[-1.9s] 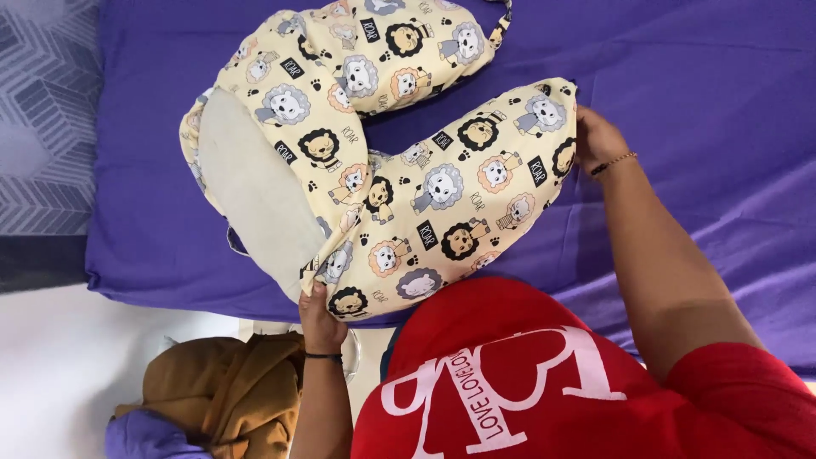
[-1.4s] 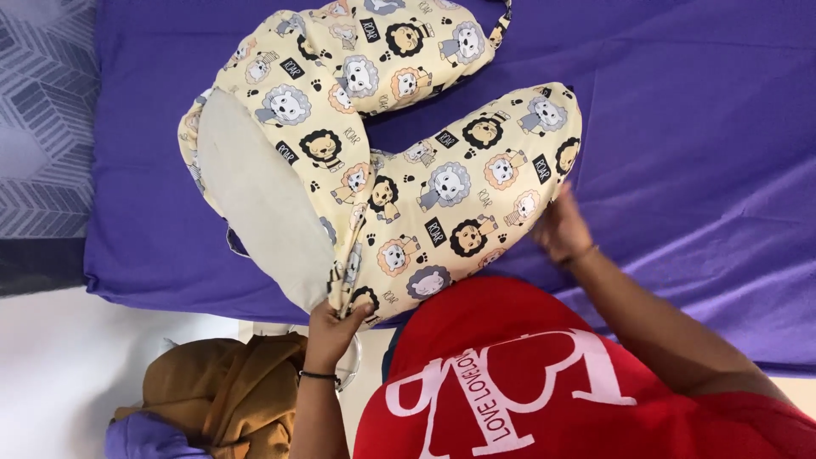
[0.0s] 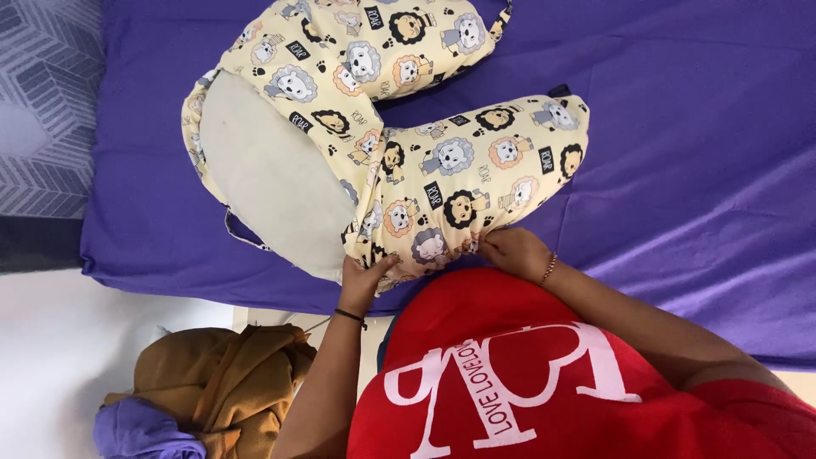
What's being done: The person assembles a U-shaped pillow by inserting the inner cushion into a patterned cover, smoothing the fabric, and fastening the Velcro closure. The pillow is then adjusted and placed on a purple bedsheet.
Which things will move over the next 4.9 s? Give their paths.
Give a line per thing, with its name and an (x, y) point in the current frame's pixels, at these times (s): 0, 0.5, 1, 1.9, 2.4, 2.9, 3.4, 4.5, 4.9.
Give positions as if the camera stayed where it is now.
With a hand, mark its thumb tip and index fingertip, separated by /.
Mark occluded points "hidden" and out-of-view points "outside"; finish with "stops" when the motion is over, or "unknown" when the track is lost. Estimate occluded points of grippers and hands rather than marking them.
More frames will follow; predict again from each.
left hand: (401, 259)/(382, 231) (358, 255)/(357, 243) (372, 260)/(373, 255) (382, 258)/(380, 244) (387, 258)/(373, 236) (414, 209)/(409, 181) (448, 187)/(442, 189) (450, 183)/(455, 158) (454, 183)/(456, 181)
right hand: (480, 245)/(493, 254) (576, 161)/(574, 162) (538, 177)/(540, 188) (518, 187)/(526, 189) (490, 201)/(495, 205) (494, 201)/(500, 200) (496, 203)/(503, 208) (495, 171)/(497, 174) (472, 190)/(478, 194)

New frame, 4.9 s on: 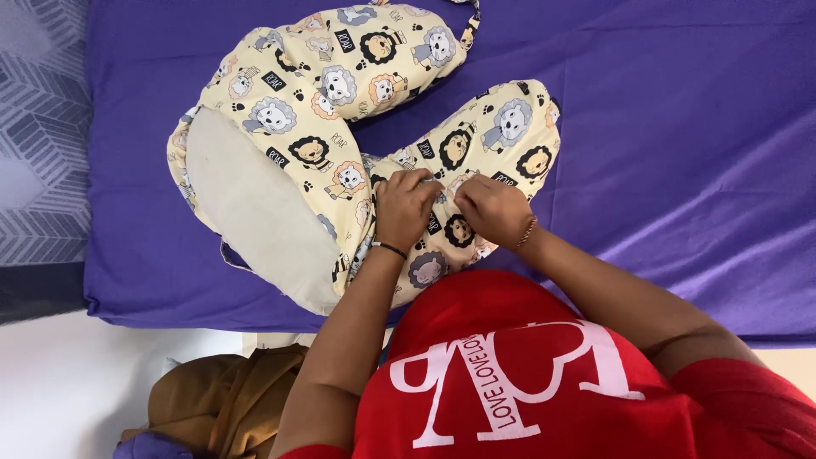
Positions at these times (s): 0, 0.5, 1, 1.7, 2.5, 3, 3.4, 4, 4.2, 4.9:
U-shaped pillow with lion-print cover: (329, 166) (330, 164) (329, 166) (331, 168) (328, 166) (325, 166) (327, 173) (329, 167) (331, 169) (333, 139)
left hand: (439, 191)/(441, 188) (428, 189)/(428, 191) (420, 185)/(420, 189) (424, 185)/(424, 189) (434, 213)/(429, 213) (424, 231)/(416, 229) (375, 286)/(321, 271) (335, 284)/(335, 300) (333, 289)/(328, 302) (366, 255)/(362, 261)
right hand: (456, 196)/(463, 199) (490, 211)/(495, 208) (506, 223)/(518, 211) (479, 263)/(479, 258) (488, 236)/(495, 233) (481, 216)/(483, 213) (474, 229)/(475, 228) (469, 259)/(480, 248) (466, 249)/(481, 242) (476, 154)/(480, 159)

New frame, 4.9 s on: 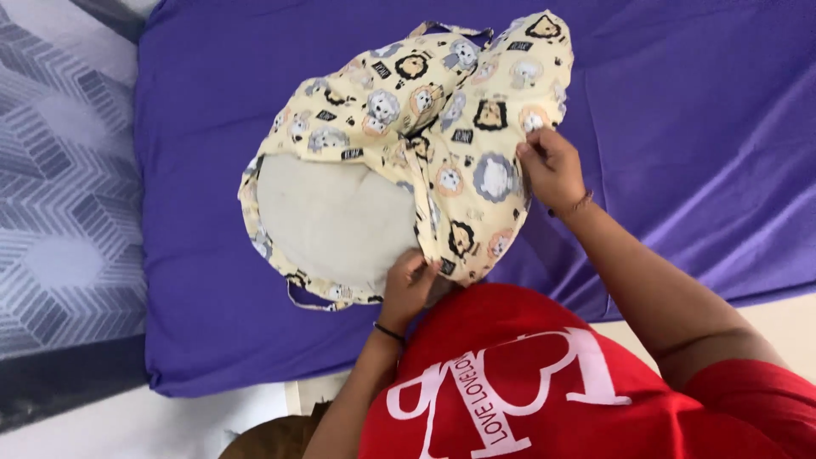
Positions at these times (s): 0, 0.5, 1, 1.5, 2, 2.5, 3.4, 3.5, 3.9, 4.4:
U-shaped pillow with lion-print cover: (389, 159) (396, 172) (397, 169) (393, 168) (394, 168) (393, 173) (395, 178) (394, 179) (396, 183) (393, 186)
left hand: (443, 258)/(437, 267) (440, 271)/(438, 280) (427, 273)/(430, 277) (465, 197)/(477, 172) (450, 202)/(449, 204) (487, 265)/(487, 238) (432, 278)/(417, 282) (445, 293)/(426, 291) (455, 305)/(448, 309) (409, 216)/(409, 219)
right hand: (520, 146)/(525, 149) (536, 198)/(545, 205) (540, 200)/(549, 200) (503, 218)/(509, 217) (527, 167)/(518, 146) (527, 169)/(521, 146) (530, 170)/(531, 146) (530, 177)/(534, 150) (496, 281)/(498, 274) (488, 281)/(494, 278)

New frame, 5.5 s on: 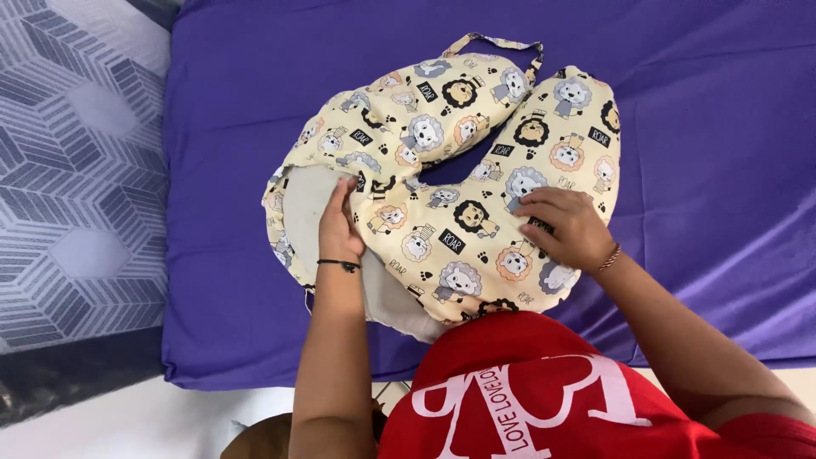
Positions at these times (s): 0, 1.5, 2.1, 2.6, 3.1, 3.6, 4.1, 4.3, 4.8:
U-shaped pillow with lion-print cover: (414, 219) (397, 224) (398, 222) (396, 218) (399, 212) (423, 210) (415, 187) (493, 178) (565, 188)
left hand: (343, 179)/(355, 181) (284, 153)/(290, 155) (283, 220)/(275, 212) (354, 327)/(366, 317) (379, 300)/(386, 288) (321, 311)/(320, 300) (213, 139)/(219, 183) (397, 47)/(383, 71) (610, 178)/(584, 151)
right hand: (519, 223)/(519, 212) (521, 222)/(519, 208) (521, 223)/(518, 210) (567, 294)/(561, 256) (558, 267)/(529, 247) (560, 268)/(561, 245) (619, 322)/(601, 286) (600, 321)/(585, 294) (629, 307)/(606, 303)

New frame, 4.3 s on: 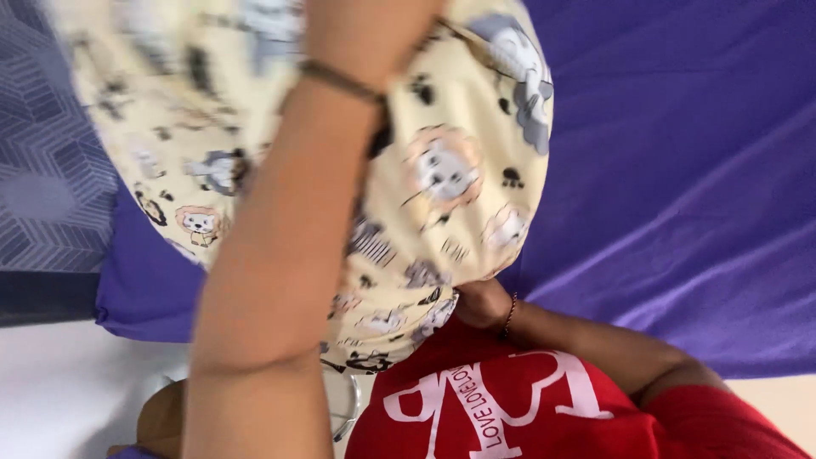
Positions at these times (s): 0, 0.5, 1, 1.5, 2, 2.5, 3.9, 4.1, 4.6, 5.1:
U-shaped pillow with lion-print cover: (383, 153) (472, 177) (459, 177) (460, 185) (467, 182) (464, 183) (465, 187) (465, 187) (475, 186) (473, 175)
left hand: (242, 12)/(232, 32) (454, 154)/(444, 130) (322, 318)/(327, 321) (329, 293)/(345, 293) (325, 286)/(342, 294) (332, 282)/(352, 278) (340, 288)/(357, 288) (342, 293)/(352, 288) (341, 290)/(350, 284) (308, 307)/(334, 329)
right hand: (440, 283)/(432, 259) (513, 292)/(502, 289) (604, 237)/(588, 232) (604, 212)/(604, 220) (603, 194)/(596, 196) (613, 186)/(595, 178) (623, 182)/(589, 184) (591, 183)/(593, 186) (608, 202)/(606, 200) (661, 172)/(633, 179)

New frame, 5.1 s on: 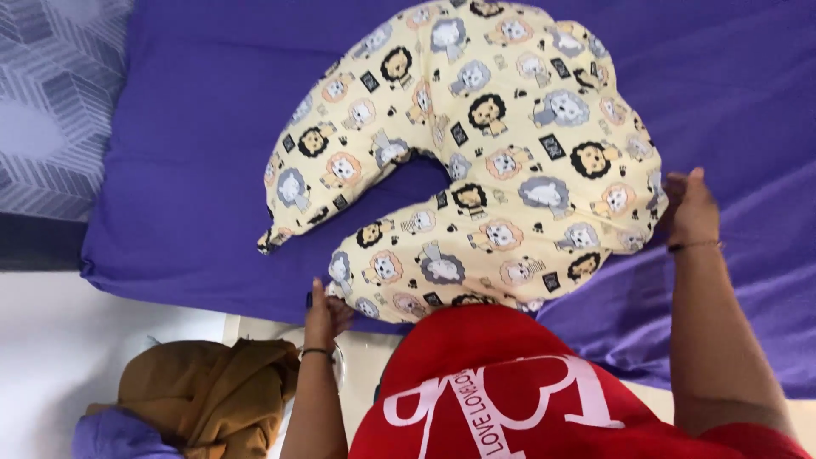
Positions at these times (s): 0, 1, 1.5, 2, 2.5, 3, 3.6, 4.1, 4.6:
U-shaped pillow with lion-print cover: (497, 156) (495, 132) (496, 126) (487, 129) (489, 115) (491, 118) (490, 128) (499, 113) (505, 120)
left hand: (315, 279)/(340, 304) (308, 167)/(298, 162) (293, 165)/(271, 173) (271, 151)/(300, 164) (308, 148)/(286, 171) (319, 158)/(306, 164) (324, 175)/(267, 171) (415, 207)/(394, 190) (385, 213)/(360, 206)
right hand: (701, 168)/(667, 174) (614, 71)/(611, 73) (559, 3)/outside (579, 26)/(579, 37) (591, 28)/outside (593, 62)/(591, 75) (599, 53)/(605, 52) (606, 108)/(614, 122) (658, 146)/(672, 134)

